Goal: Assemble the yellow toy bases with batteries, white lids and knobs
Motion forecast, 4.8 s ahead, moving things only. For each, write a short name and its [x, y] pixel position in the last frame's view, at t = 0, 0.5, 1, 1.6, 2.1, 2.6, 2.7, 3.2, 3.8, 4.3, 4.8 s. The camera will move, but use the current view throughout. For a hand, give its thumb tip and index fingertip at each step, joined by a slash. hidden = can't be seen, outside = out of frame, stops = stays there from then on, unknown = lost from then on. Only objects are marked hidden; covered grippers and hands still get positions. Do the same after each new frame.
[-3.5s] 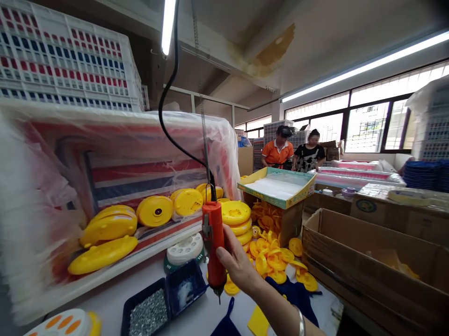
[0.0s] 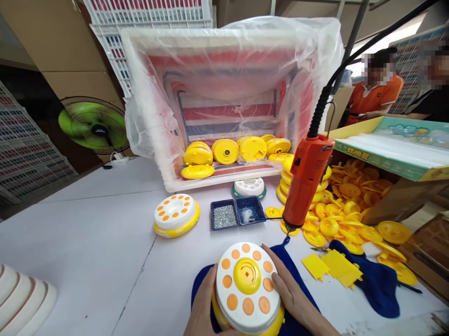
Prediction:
left hand: [236, 327]/[215, 268] [234, 325]/[215, 270] [204, 290]/[209, 279] [205, 299]/[212, 282] unknown
right hand: [272, 272]/[264, 248] [274, 266]/[264, 245] [282, 257]/[275, 249] [281, 267]/[274, 258] stops

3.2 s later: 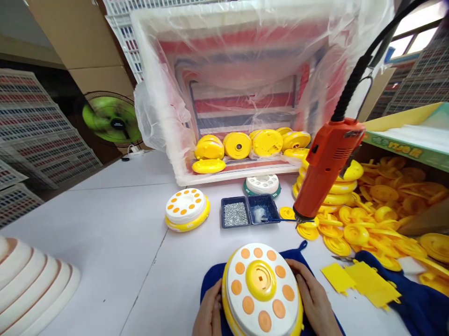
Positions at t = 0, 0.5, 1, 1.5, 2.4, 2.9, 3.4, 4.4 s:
yellow toy base with white orange-dotted lid: [262, 289] [261, 292] [261, 294] [261, 295] [260, 294] [260, 292] [256, 295] [254, 296]
left hand: [215, 300]/[221, 282] [216, 297]/[220, 281] [218, 297]/[220, 281] [218, 297]/[220, 281] [210, 290]/[210, 275] [219, 292]/[219, 267] [217, 291]/[212, 269] [216, 284]/[219, 269]
right hand: [297, 272]/[286, 264] [297, 272]/[287, 264] [297, 272]/[286, 264] [297, 272]/[286, 264] [294, 268]/[285, 260] [290, 261]/[279, 251] [290, 270]/[282, 258] [294, 335]/[290, 279]

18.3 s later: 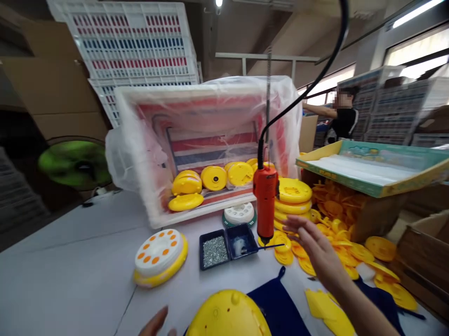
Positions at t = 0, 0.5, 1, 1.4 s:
red electric screwdriver: [266, 203] [271, 208] [287, 203] [296, 215]
right hand: [298, 227]/[288, 221] [280, 210]/[253, 210] [290, 220]/[268, 207] [298, 228]/[276, 212]

